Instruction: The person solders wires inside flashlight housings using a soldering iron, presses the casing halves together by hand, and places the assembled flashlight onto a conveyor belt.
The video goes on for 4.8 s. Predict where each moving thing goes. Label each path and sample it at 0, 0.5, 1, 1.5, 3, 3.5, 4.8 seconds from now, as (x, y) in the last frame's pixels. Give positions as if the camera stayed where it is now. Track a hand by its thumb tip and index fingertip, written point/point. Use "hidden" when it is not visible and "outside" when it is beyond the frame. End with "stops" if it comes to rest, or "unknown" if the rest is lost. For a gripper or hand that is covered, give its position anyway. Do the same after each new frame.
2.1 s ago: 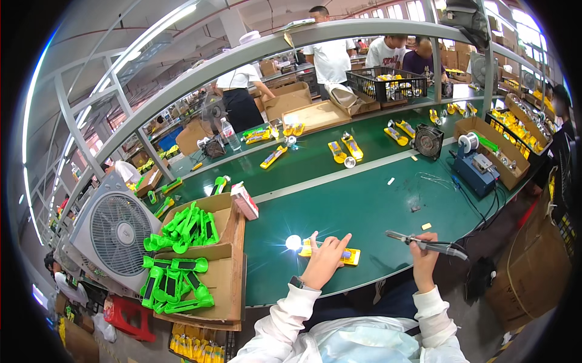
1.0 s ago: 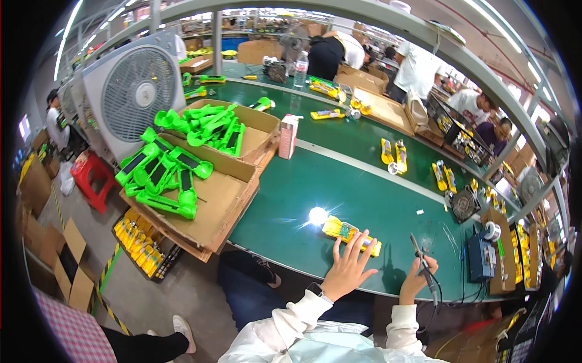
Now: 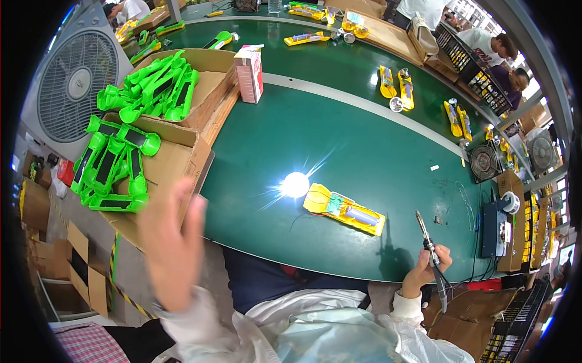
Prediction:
soldering iron: (433, 257) (424, 260) (428, 263) (429, 260) (430, 254) (422, 257) (420, 260)
green flashlight half with black panel: (136, 138) (138, 143) (196, 197) (335, 253) (346, 249) (326, 240) (325, 238)
left hand: (191, 203)/(184, 185) (144, 159)/(143, 156) (140, 230)/(124, 208) (295, 239)/(303, 232) (326, 258)/(327, 239) (329, 259)/(337, 240) (285, 214)/(287, 202)
right hand: (425, 250)/(436, 250) (414, 256)/(428, 255) (416, 255)/(431, 253) (418, 252)/(434, 252) (423, 250)/(434, 252) (413, 254)/(429, 252) (410, 257)/(428, 256)

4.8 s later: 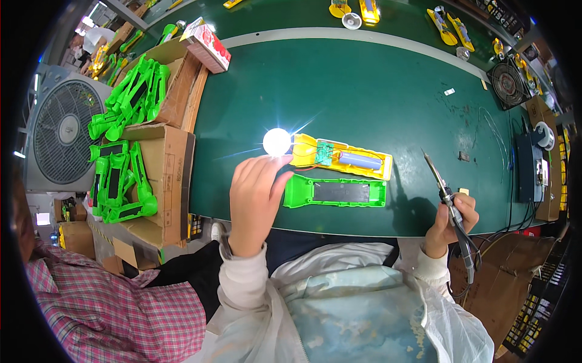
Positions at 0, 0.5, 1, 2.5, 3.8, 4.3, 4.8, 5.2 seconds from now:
yellow flashlight half with battery and LED: (341, 157) (341, 157) (316, 151) (314, 160) (311, 147) (304, 162) (325, 171) (323, 169)
green flashlight half with black panel: (335, 191) (335, 191) (334, 180) (325, 185) (313, 180) (302, 193) (320, 201) (318, 200)
left hand: (287, 173)/(284, 160) (292, 178)/(287, 170) (297, 194)/(289, 187) (334, 189)/(337, 180) (336, 169)/(336, 163) (322, 186)/(324, 180) (343, 197)/(346, 191) (332, 204)/(335, 199)
right hand: (440, 203)/(459, 202) (441, 200)/(460, 200) (447, 199)/(463, 196) (443, 200)/(462, 199) (440, 201)/(462, 200) (439, 201)/(460, 199) (437, 201)/(459, 199) (439, 215)/(458, 210)

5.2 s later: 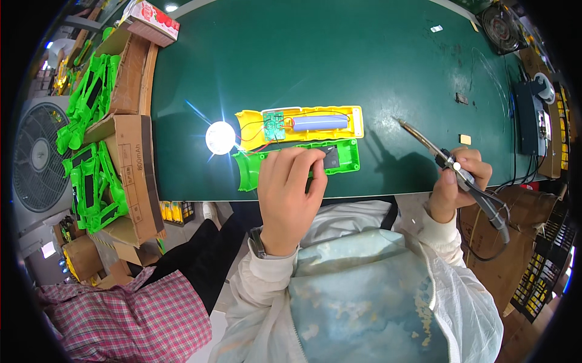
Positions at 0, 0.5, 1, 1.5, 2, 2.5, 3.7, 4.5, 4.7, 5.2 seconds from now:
soldering iron: (457, 170) (420, 171) (410, 183) (414, 180) (412, 180) (411, 180) (416, 179) (417, 180) (415, 178) (409, 174)
left hand: (316, 164)/(317, 157) (316, 162)/(315, 157) (300, 163)/(299, 155) (242, 151)/(225, 140) (219, 149)/(222, 138) (222, 153)/(234, 146) (249, 160)/(252, 156) (265, 165)/(256, 159) (306, 167)/(304, 160) (316, 159)/(312, 154)
right hand: (444, 169)/(465, 162) (408, 175)/(426, 157) (391, 189)/(415, 171) (399, 187)/(425, 169) (399, 186)/(422, 169) (398, 181)/(419, 167) (403, 180)/(424, 167) (404, 181)/(425, 168) (401, 180)/(421, 168) (389, 173)/(406, 158)

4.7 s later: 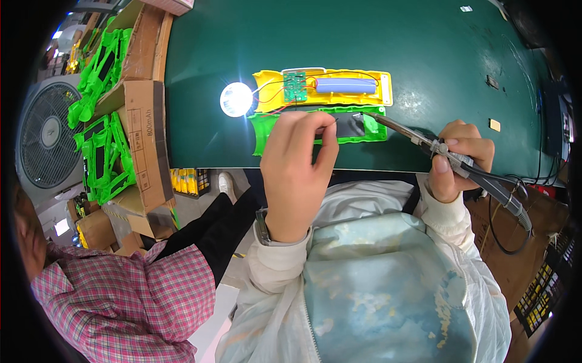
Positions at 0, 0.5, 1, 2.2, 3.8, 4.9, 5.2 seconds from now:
soldering iron: (449, 155) (443, 150) (440, 146) (435, 148) (434, 150) (433, 150) (439, 154)
left hand: (330, 133)/(329, 124) (341, 126)/(338, 119) stops
right hand: (434, 155)/(456, 144) (422, 146)/(441, 132) (417, 142)/(436, 128) (411, 145)/(430, 129) (409, 148)/(429, 132) (410, 147)/(428, 133) (417, 152)/(437, 137)

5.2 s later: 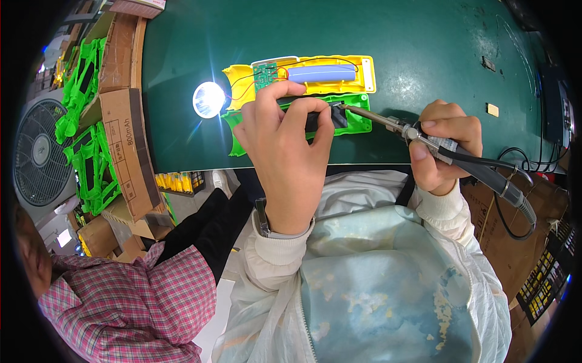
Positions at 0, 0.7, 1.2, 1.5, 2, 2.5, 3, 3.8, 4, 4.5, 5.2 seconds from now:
soldering iron: (433, 145) (435, 149) (435, 151) (438, 151) (452, 157) (439, 151) (456, 153) (486, 146) (486, 145) (482, 148) (478, 149)
yellow flashlight half with battery and LED: (298, 76) (298, 76) (298, 76) (298, 76) (298, 76) (298, 76) (272, 69) (298, 65) (297, 61) (298, 81) (301, 121)
green flashlight half with black panel: (298, 119) (298, 119) (298, 119) (298, 119) (298, 119) (298, 119) (323, 83) (358, 62) (357, 61) (343, 82) (328, 91)
right hand: (408, 143)/(430, 126) (411, 148)/(434, 130) (409, 150)/(434, 132) (415, 152)/(440, 134) (432, 162)/(464, 144) (425, 173)/(459, 148) (451, 169)/(474, 149) (479, 148)/(498, 139) (475, 144)/(497, 135) (465, 140)/(486, 133) (458, 135)/(479, 132)

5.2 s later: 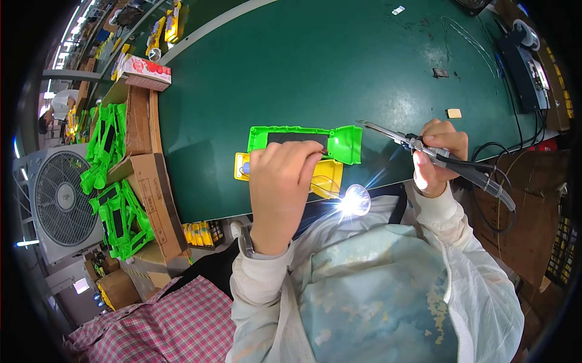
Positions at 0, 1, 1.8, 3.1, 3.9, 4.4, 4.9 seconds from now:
soldering iron: (435, 155) (399, 144) (398, 146) (396, 152) stops
left hand: (317, 160)/(315, 152) (310, 150)/(306, 148) (309, 146)/(305, 143) (310, 144)/(307, 140) unknown
right hand: (413, 150)/(431, 141) (380, 154)/(389, 134) (379, 154)/(390, 134) (377, 160)/(388, 140) stops

